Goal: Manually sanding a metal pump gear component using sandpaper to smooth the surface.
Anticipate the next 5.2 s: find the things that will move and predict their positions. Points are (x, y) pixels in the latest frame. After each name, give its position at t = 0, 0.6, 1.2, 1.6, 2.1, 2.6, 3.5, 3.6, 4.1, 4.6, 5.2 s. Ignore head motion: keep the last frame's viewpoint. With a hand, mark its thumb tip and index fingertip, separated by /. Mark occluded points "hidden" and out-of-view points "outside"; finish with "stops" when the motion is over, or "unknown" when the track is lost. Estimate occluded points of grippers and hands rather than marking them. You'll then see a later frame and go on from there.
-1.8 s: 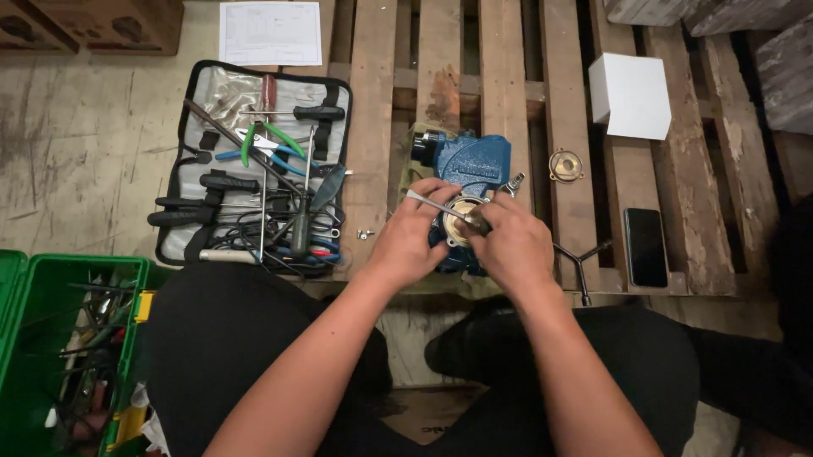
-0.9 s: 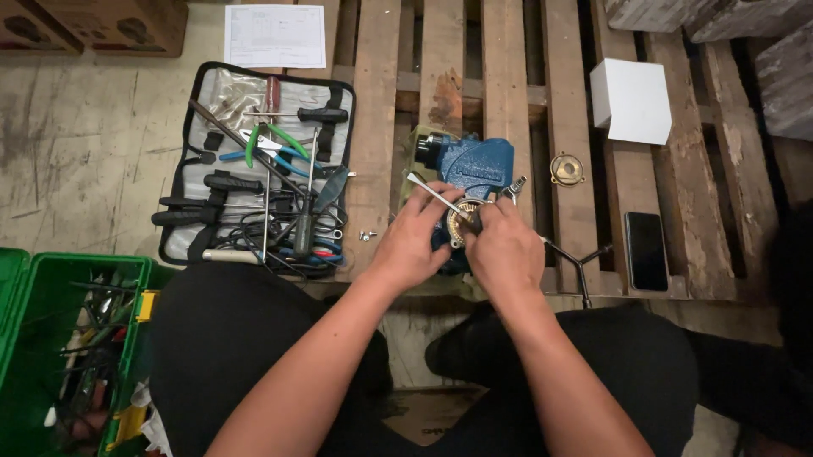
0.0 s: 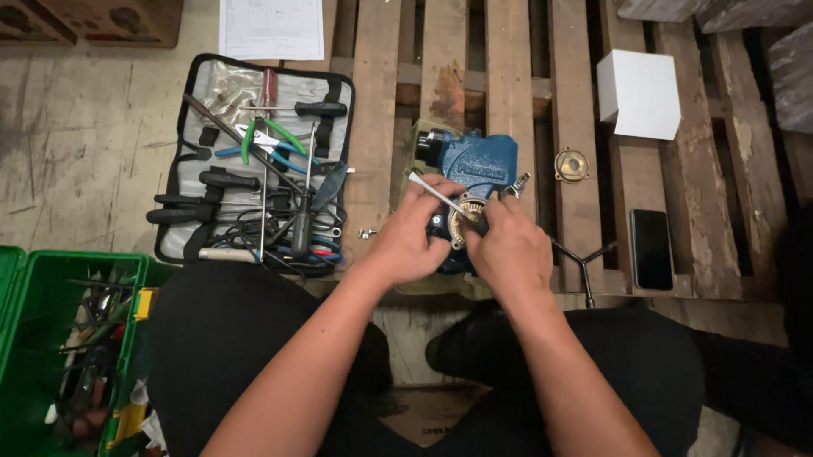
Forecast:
flathead screwdriver: (455, 207) (510, 202) (546, 185) (463, 214) (457, 221) (455, 212) (451, 215) (449, 215) (523, 196) (581, 185) (546, 237)
left hand: (434, 243)/(463, 190) (433, 245)/(462, 189) (439, 245)/(461, 189) (437, 243)/(463, 188) (437, 244)/(463, 189) (435, 243)/(461, 188) (437, 243)/(462, 189) (438, 245)/(462, 190) (448, 243)/(463, 199) (478, 234)/(464, 229) (471, 262)/(453, 176)
right hand: (466, 232)/(486, 225) (485, 194)/(492, 205) (499, 173)/(499, 199) (479, 238)/(473, 218) (470, 243)/(474, 219) (477, 239)/(491, 222) (477, 242)/(485, 227) (477, 241)/(484, 226) (490, 203)/(499, 197) (553, 202)/(550, 207) (565, 249)/(559, 235)

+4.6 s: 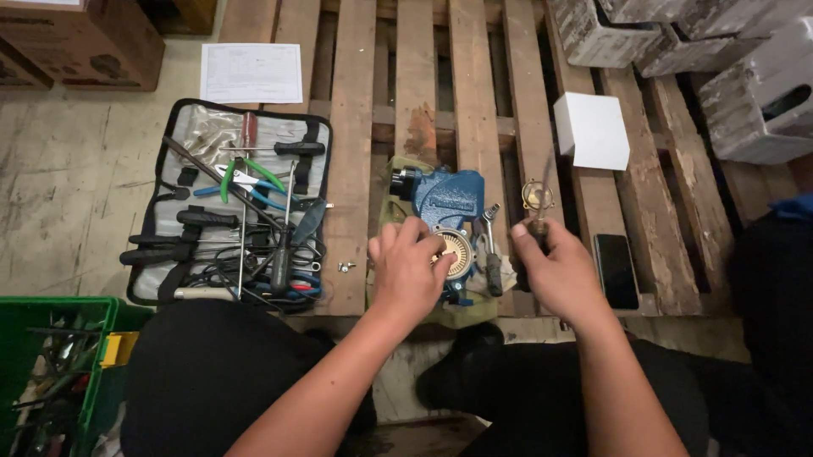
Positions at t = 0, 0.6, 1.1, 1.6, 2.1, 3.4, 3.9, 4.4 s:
flathead screwdriver: (541, 213) (513, 262) (487, 247) (491, 261) (488, 254) (476, 251) (478, 257) (471, 237)
left hand: (452, 261)/(439, 258) (446, 289)/(426, 208) (455, 296)/(430, 213) (453, 296)/(427, 213) (453, 297)/(427, 213) (454, 297)/(415, 210) stops
right hand: (517, 229)/(515, 234) (530, 272)/(525, 260) (514, 249)/(512, 259) (502, 274)/(501, 262) (493, 265)/(490, 258) (493, 248)/(484, 249) (502, 263)/(494, 268) (487, 236)/(477, 231)

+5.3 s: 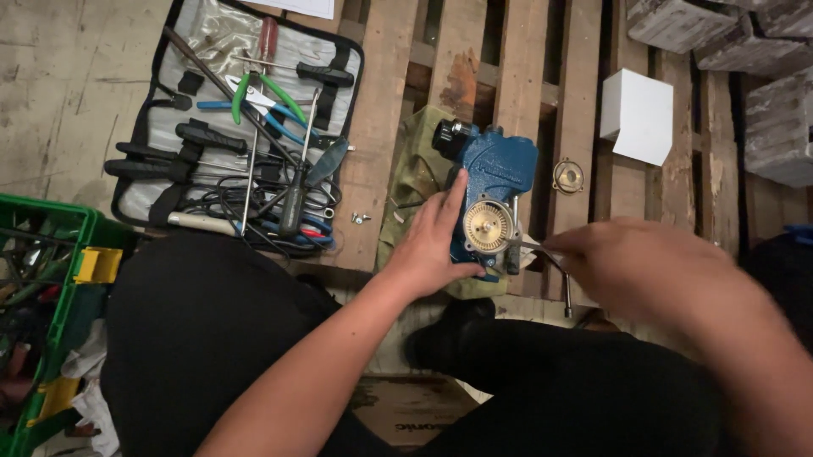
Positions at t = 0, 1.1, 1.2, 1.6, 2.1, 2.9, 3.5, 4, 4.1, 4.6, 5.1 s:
flathead screwdriver: (540, 248) (515, 210) (498, 218) (484, 213) (482, 212) (481, 213) (482, 211) (672, 173) (666, 201) (556, 240) (550, 238)
right hand: (555, 255)/(543, 252) (504, 235)/(507, 208) (495, 240)/(490, 215) (484, 235)/(496, 222) (487, 236)/(494, 223) (484, 236)/(498, 231) (479, 229)/(498, 231) (628, 201)/(628, 190) (636, 227)/(641, 221) (533, 260)/(544, 248) (534, 250)/(532, 244)

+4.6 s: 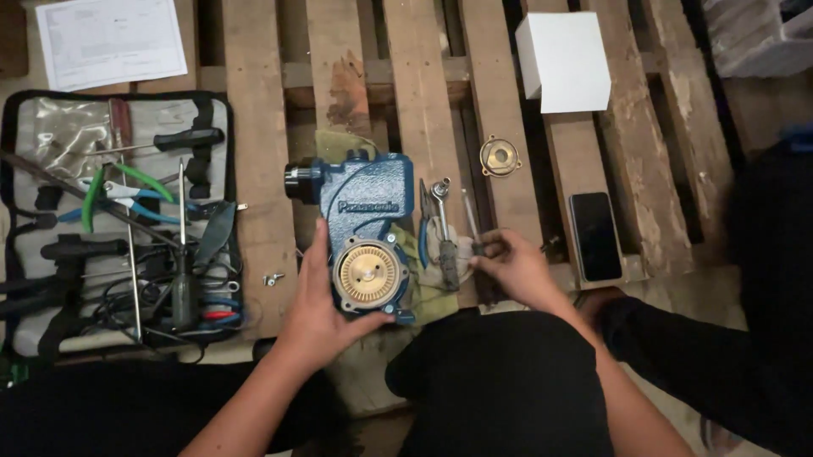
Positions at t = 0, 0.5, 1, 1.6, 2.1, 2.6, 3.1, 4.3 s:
flathead screwdriver: (476, 241) (465, 245) (456, 245) stops
round brass pump cover: (499, 156) (499, 156) (499, 156) (497, 155) (506, 162) (433, 325) (388, 349) (264, 263)
left hand: (390, 320)/(316, 222) (391, 318)/(319, 224) (392, 319)/(321, 225) (392, 319)/(323, 227) (388, 320)/(318, 226) (349, 381)/(382, 328) (351, 381)/(365, 388) (219, 261)/(236, 259)
right hand: (471, 262)/(485, 242) (467, 252)/(469, 242) (478, 238)/(482, 235) (482, 179)/(501, 129) (493, 175)/(496, 155) (447, 359)/(422, 283) (419, 387)/(418, 295) (407, 334)/(408, 293)

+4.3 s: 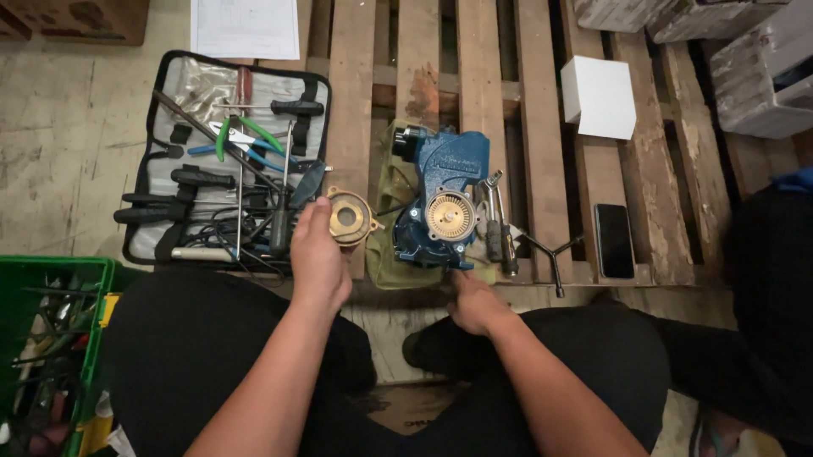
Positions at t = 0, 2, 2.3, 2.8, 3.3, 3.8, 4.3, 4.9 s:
flathead screwdriver: (506, 231) (506, 231) (506, 231) (506, 231) (506, 231) (506, 231) (508, 247) (469, 262)
round brass pump cover: (348, 218) (364, 245) (384, 250) (283, 202) (274, 211) (294, 217) (383, 263) (423, 280)
left hand: (321, 205)/(333, 206) (342, 230)/(349, 225) (363, 232)/(373, 230) (255, 198)/(267, 187) (238, 206)/(249, 195) (263, 210)/(272, 205) (359, 241)/(374, 238) (414, 252)/(422, 257)

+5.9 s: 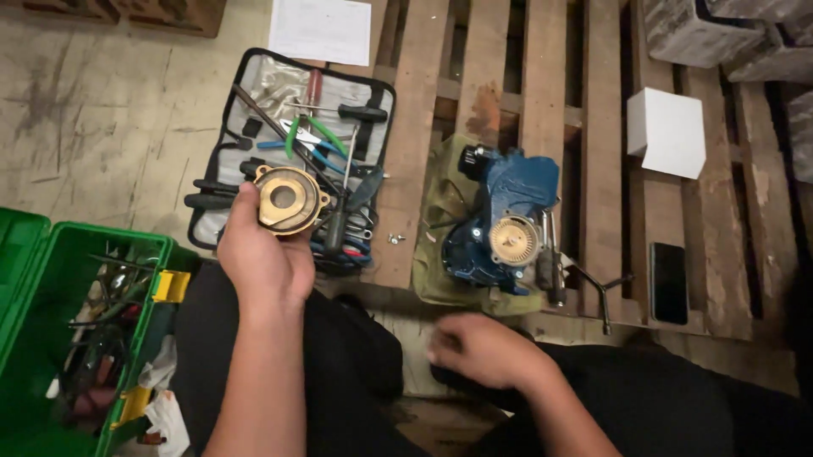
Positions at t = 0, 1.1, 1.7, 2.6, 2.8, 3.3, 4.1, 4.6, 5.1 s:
round brass pump cover: (286, 199) (405, 204) (511, 273) (516, 260) (518, 261) (511, 267) (517, 266) (510, 274) (513, 273)
dark sandpaper piece: (365, 189) (512, 193) (540, 290) (557, 265) (562, 269) (549, 273) (559, 272) (552, 276) (546, 276)
left hand: (253, 186)/(262, 180) (381, 182)/(391, 180) (504, 237)/(517, 249) (501, 238)/(519, 245) (504, 241)/(521, 249) (502, 248)/(520, 248) (506, 251)/(526, 249) (511, 253)/(528, 251) (509, 248)/(533, 249)
right hand: (431, 350)/(447, 351) (497, 196)/(523, 159) (540, 263)/(546, 260) (545, 255)/(549, 249) (548, 255)/(549, 249) (537, 266)/(543, 261) (540, 259)/(544, 252) (537, 275)/(539, 271) (539, 273)/(542, 272)

